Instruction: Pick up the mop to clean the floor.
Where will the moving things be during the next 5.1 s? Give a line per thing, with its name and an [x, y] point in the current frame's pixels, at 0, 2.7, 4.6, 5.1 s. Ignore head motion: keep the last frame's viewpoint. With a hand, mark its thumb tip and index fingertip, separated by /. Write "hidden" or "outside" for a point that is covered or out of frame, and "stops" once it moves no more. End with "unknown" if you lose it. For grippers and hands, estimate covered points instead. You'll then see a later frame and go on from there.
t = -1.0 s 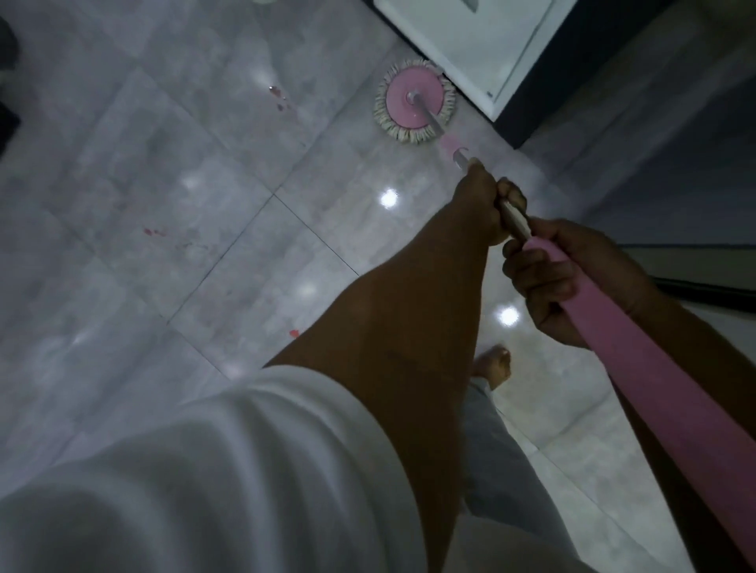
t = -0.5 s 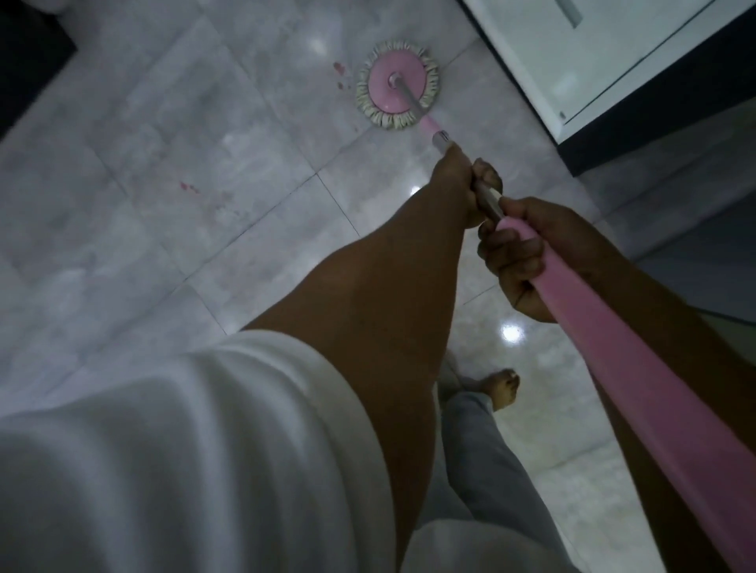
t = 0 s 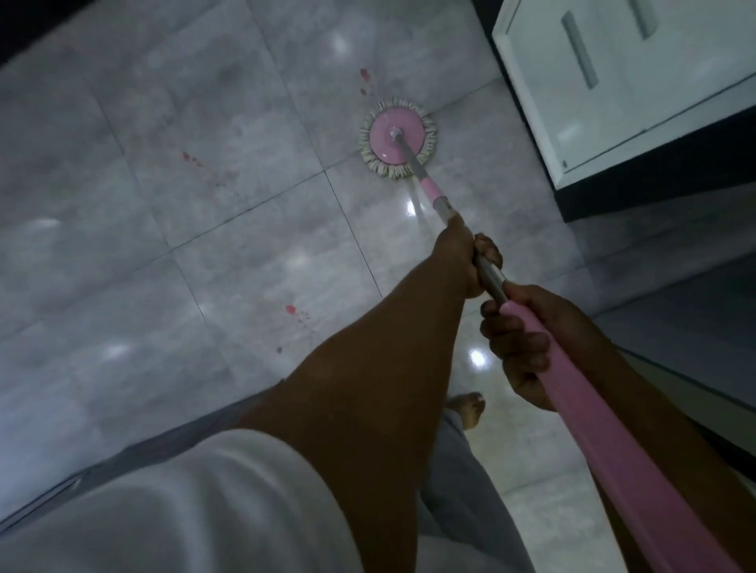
pink spin mop: [491, 280] [329, 25] [94, 50] [293, 105]
left hand: [466, 203]/[482, 236] [292, 13]/[321, 18] unknown
right hand: [503, 280]/[493, 303] outside/[313, 5] [112, 55]/[109, 57] [274, 79]/[283, 95]

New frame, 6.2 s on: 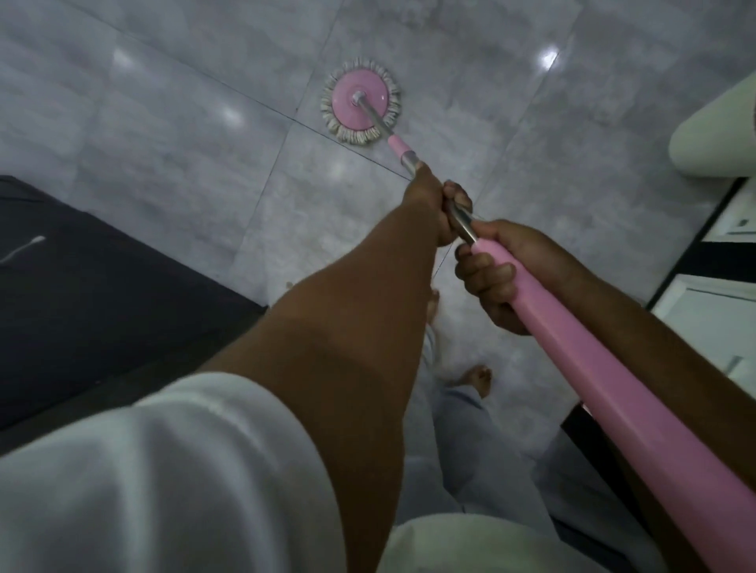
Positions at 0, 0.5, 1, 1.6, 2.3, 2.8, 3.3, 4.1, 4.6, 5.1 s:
pink spin mop: [462, 223] [448, 252] [547, 512] [426, 455] [351, 448] [361, 518] outside [285, 537] outside outside
left hand: [425, 149]/[443, 186] [419, 178]/[437, 214] [524, 402]/[536, 453] [401, 351]/[414, 392] [334, 359]/[348, 396] unknown
right hand: [462, 225]/[464, 248] [451, 259]/[455, 285] [562, 558]/outside [414, 477]/[410, 514] [342, 483]/[335, 517] unknown

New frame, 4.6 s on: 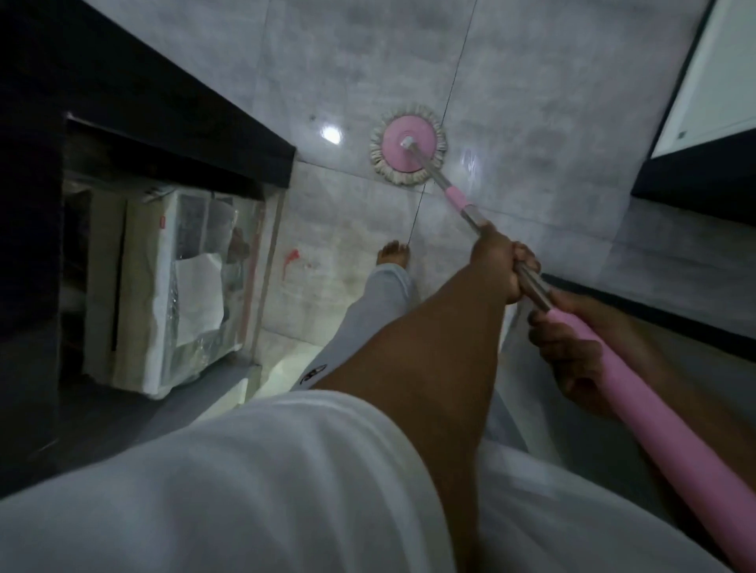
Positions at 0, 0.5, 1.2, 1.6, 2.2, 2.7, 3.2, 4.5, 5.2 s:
pink spin mop: [534, 288] [445, 255] [347, 232] [446, 390] [400, 419] [330, 388] [402, 516] [282, 516] outside
left hand: [490, 222]/[512, 244] [417, 190]/[437, 212] [336, 182]/[345, 209] [438, 313]/[446, 349] [388, 330]/[396, 367] [325, 314]/[333, 348] [404, 431]/[408, 469] [286, 433]/[292, 465] outside
right hand: [545, 295]/[543, 319] [433, 253]/[444, 277] [343, 248]/[341, 266] [450, 423]/[448, 449] [386, 440]/[381, 465] [317, 411]/[314, 439] [402, 567]/outside [262, 553]/outside outside

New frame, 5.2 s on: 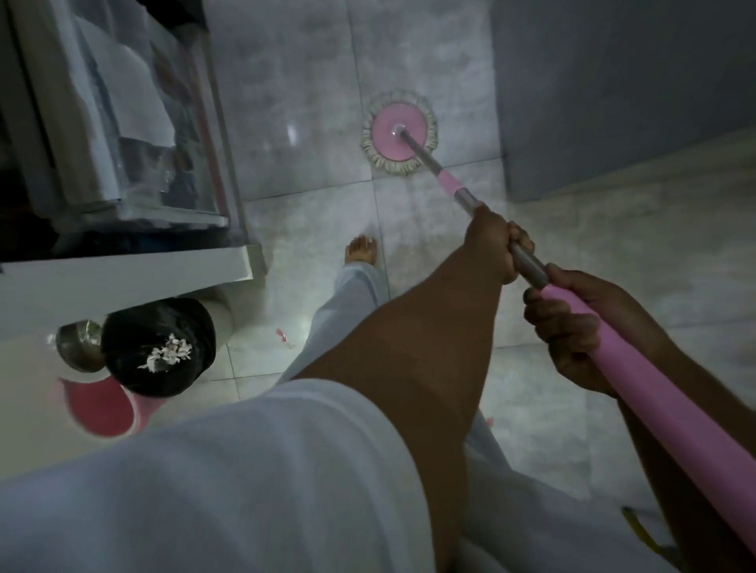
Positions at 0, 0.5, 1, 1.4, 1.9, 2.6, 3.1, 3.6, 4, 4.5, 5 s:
pink spin mop: [530, 268] [472, 302] [306, 304] [370, 325] [374, 382] [378, 455] [387, 499] outside outside outside outside
left hand: [495, 201]/[515, 229] [444, 231]/[466, 253] [285, 245]/[302, 270] [346, 269]/[368, 296] unknown
right hand: [551, 273]/[545, 300] [472, 307]/[471, 337] [294, 320]/[296, 344] [380, 347]/[385, 372] unknown

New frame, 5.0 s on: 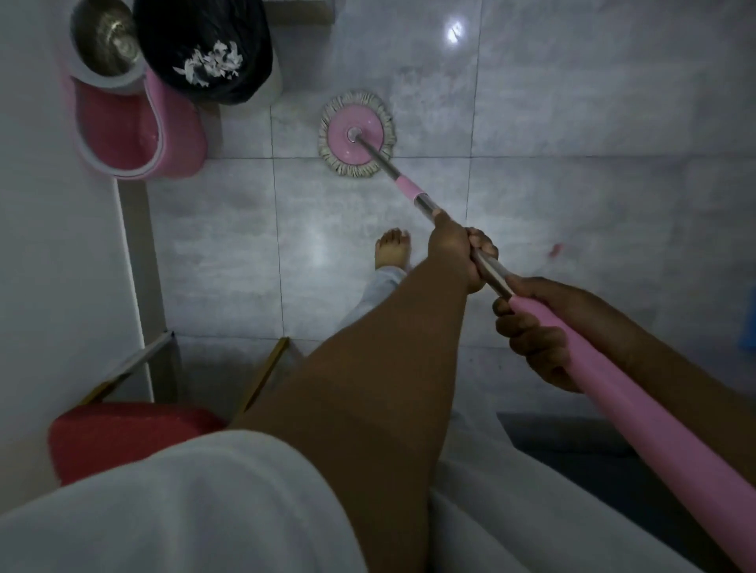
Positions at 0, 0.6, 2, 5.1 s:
pink spin mop: [494, 274] [589, 380] [466, 440] [580, 310]
left hand: [457, 207]/[480, 239] [561, 284]/[579, 313] [510, 385]/[500, 416] [628, 275]/[599, 293]
right hand: [517, 292]/[517, 322] [614, 390]/[600, 419] unknown

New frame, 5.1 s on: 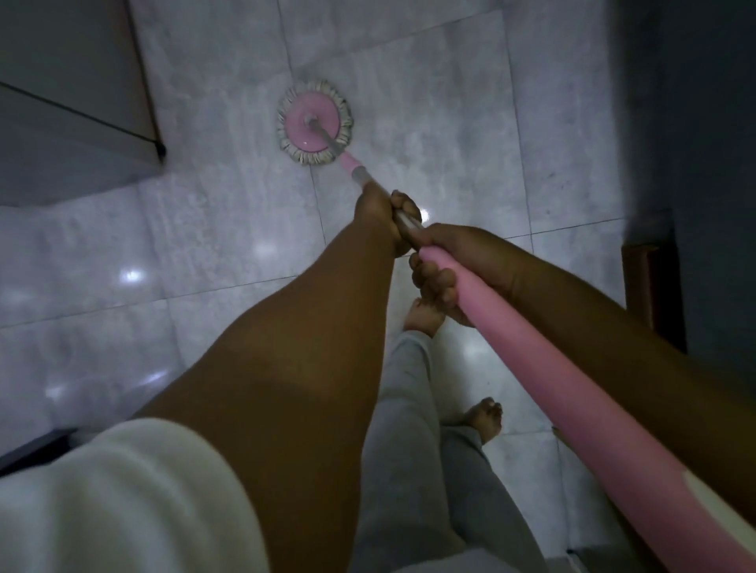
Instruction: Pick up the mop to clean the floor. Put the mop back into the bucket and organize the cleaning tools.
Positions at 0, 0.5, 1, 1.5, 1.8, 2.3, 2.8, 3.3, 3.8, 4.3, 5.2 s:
pink spin mop: [411, 230] [503, 376] [617, 558] [476, 518] [521, 556] [502, 528] [361, 307] [324, 341] [139, 509] hidden hidden

